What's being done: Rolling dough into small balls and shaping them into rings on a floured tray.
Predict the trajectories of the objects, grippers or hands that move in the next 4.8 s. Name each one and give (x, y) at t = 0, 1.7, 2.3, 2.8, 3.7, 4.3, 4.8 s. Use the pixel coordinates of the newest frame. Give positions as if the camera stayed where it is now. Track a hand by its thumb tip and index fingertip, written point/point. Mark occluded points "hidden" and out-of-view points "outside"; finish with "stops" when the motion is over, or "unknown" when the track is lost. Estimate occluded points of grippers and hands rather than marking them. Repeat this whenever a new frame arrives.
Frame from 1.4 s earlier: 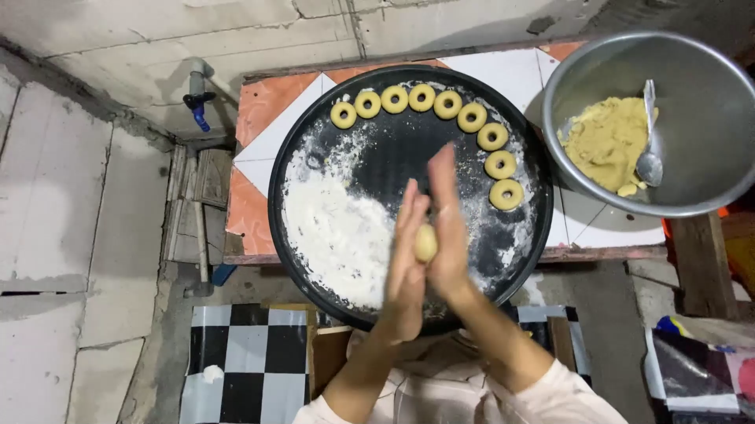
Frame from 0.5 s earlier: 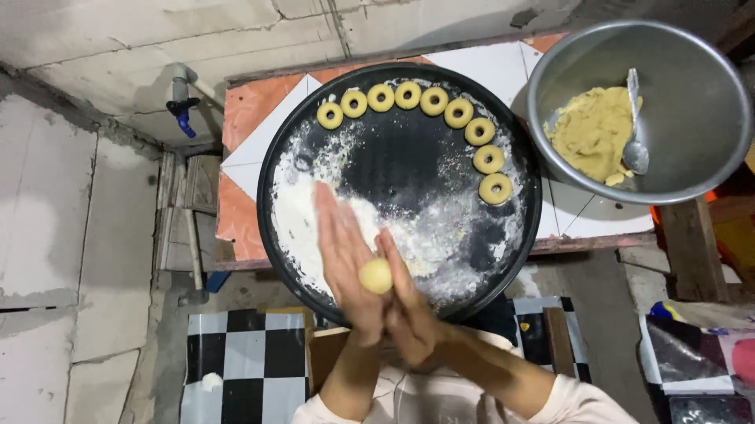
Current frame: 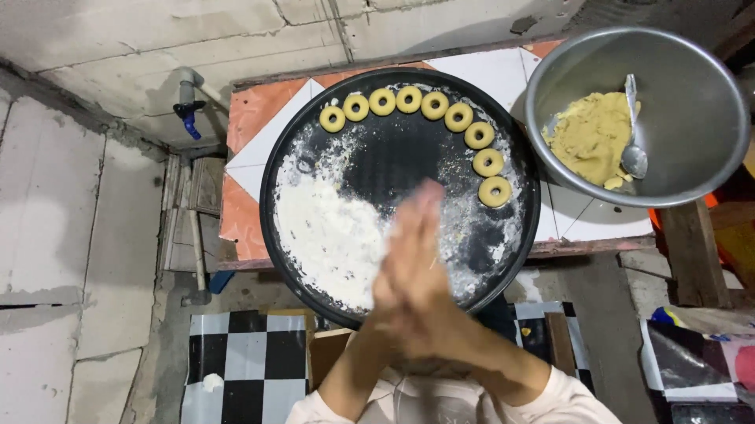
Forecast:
small yellow dough piece: hidden (403, 255) (381, 256) (425, 241) (410, 255) (398, 260) (405, 253)
left hand: (403, 213)/(415, 233) (389, 261)/(390, 198) (356, 232)/(349, 185) (363, 236)/(353, 178) (350, 229)/(378, 179) (325, 265)/(362, 177) (372, 270)/(406, 210)
right hand: (395, 297)/(412, 215) (424, 237)/(428, 179) (395, 264)/(381, 222) (438, 225)/(432, 174) (427, 231)/(449, 158) (379, 259)/(392, 170) (434, 279)/(402, 175)

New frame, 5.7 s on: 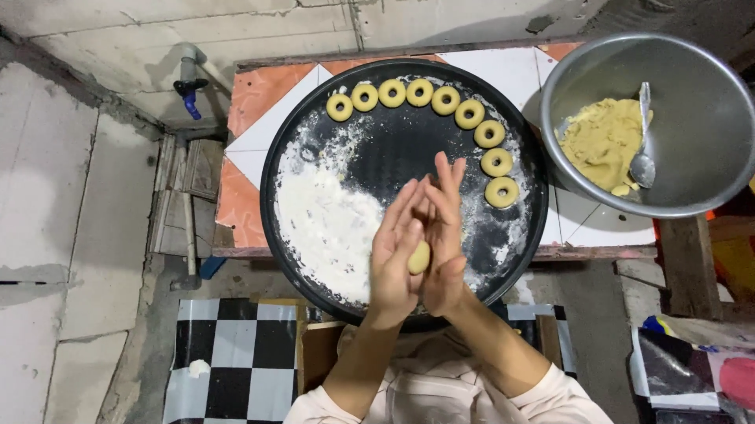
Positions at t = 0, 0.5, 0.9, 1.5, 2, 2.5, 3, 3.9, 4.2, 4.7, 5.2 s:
small yellow dough piece: (418, 256) (409, 271) (411, 268) (403, 277) (396, 284) (413, 269) (414, 270) (417, 270) hidden hidden hidden
left hand: (416, 224)/(410, 182) (399, 231)/(405, 183) (384, 232)/(404, 176) (343, 243)/(389, 170) (342, 285)/(373, 179) (318, 302)/(370, 183) (346, 275)/(376, 168) (388, 270)/(411, 191) (382, 276)/(390, 188) (376, 241)/(387, 175) (403, 234)/(401, 188)
right hand: (478, 261)/(426, 179) (447, 254)/(395, 168) (445, 268)/(411, 167) (411, 288)/(396, 195) (398, 327)/(386, 228) (378, 309)/(405, 201) (409, 391)/(376, 285) (409, 308)/(392, 225) (387, 289)/(374, 212) (384, 297)/(388, 213) (407, 254)/(398, 190)

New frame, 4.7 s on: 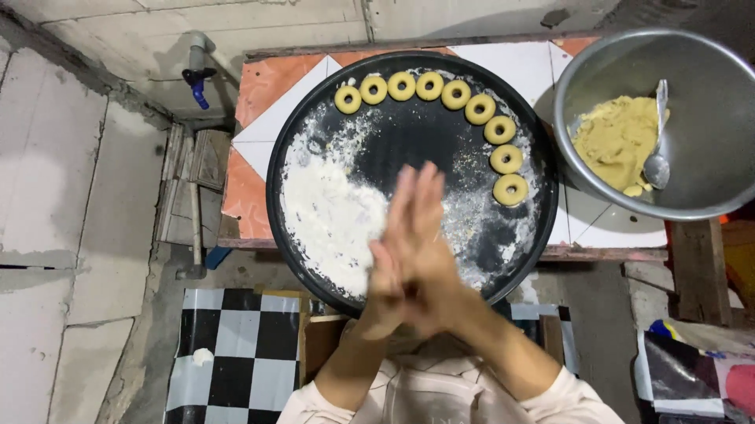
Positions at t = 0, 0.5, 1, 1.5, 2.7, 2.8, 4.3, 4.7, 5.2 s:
small yellow dough piece: hidden hidden hidden (425, 265) (398, 228) (392, 233) (415, 258) (403, 250) (390, 242)
left hand: (381, 235)/(393, 168) (408, 229)/(407, 182) (404, 223)/(408, 165) (433, 240)/(428, 175) (363, 195)/(400, 215) (370, 192)/(389, 220) (390, 243)/(409, 173) (382, 265)/(407, 179) (329, 195)/(394, 154)
right hand: (388, 292)/(394, 207) (412, 249)/(405, 184) (454, 221)/(450, 154) (424, 257)/(424, 192) (429, 257)/(439, 218) (434, 249)/(443, 221) (406, 208)/(412, 158) (404, 236)/(407, 183) (382, 278)/(391, 207)

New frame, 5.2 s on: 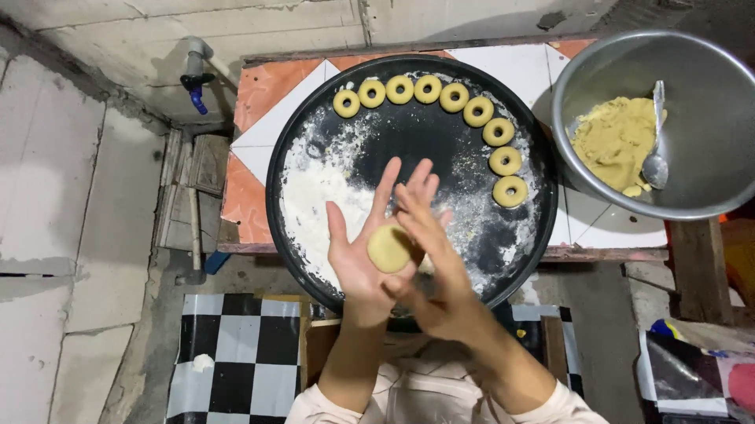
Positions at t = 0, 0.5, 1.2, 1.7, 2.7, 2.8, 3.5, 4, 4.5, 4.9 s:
small yellow dough piece: (390, 247) (396, 254) (392, 244) (385, 248) hidden hidden (292, 267) (291, 264) (349, 240) (358, 239)
left hand: (330, 200)/(395, 160) (345, 204)/(410, 172) (330, 222)/(379, 172) (324, 228)/(366, 175) (384, 242)/(423, 221) (389, 240)/(425, 225) (251, 255)/(274, 240) (248, 251)/(272, 227) (320, 213)/(350, 190) (331, 214)/(361, 190)
right hand: (383, 284)/(392, 213) (379, 278)/(383, 232) (379, 277)/(392, 221) (381, 274)/(394, 218) (364, 274)/(366, 208) (397, 230)/(388, 174) (333, 212)/(327, 198) (321, 217)/(322, 214) (350, 238)/(348, 235) (376, 243)/(359, 236)

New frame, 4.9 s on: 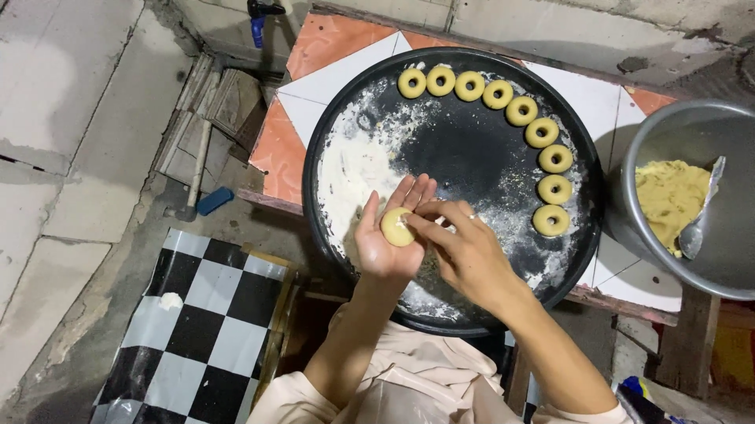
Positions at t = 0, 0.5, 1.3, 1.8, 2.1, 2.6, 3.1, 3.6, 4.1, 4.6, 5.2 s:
small yellow dough piece: (399, 226) (405, 230) (411, 232) (427, 216) (441, 209) (444, 200) (409, 223) (416, 230) (424, 236) (443, 221) (428, 222)
left hand: (374, 192)/(411, 177) (377, 194)/(425, 184) (396, 200)/(460, 216) (428, 185)/(463, 197) (452, 210)/(471, 200) (449, 211)/(446, 180) (386, 182)/(421, 183) (422, 201)/(459, 201) (449, 231)/(462, 211) (456, 244)/(460, 214) (423, 213)/(436, 201)
right hand: (423, 236)/(407, 224) (436, 250)/(411, 240) (429, 259)/(412, 250) (439, 247)/(422, 229) (439, 258)/(427, 221) (436, 256)/(426, 228) (435, 264)/(428, 229) (420, 271)/(415, 245) (455, 243)/(412, 235) (478, 229)/(425, 228) (425, 247)/(418, 246)

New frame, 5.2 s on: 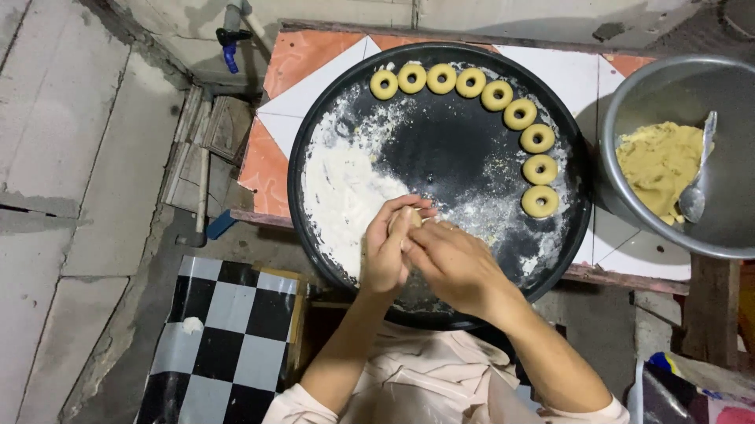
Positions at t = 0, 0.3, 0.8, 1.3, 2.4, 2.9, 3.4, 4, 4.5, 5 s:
small yellow dough piece: (407, 220) (346, 217) (342, 213) (375, 222) (440, 220) (426, 213) (547, 120) (393, 214) (406, 228) (440, 209)
left hand: (402, 212)/(414, 199) (328, 196)/(342, 184) (322, 192)/(342, 170) (357, 195)/(392, 187) (444, 230)/(445, 198) (397, 197)/(433, 178) (385, 203)/(398, 189) (376, 173)/(408, 167) (408, 190)/(436, 181) (456, 239)/(447, 180)
right hand: (403, 245)/(400, 245) (395, 261)/(390, 242) (396, 237)/(393, 213) (387, 247)/(381, 228) (486, 211)/(427, 213) (420, 239)/(424, 230) (498, 137)/(513, 132) (425, 171)/(418, 176) (425, 225)/(408, 221) (484, 199)/(433, 206)

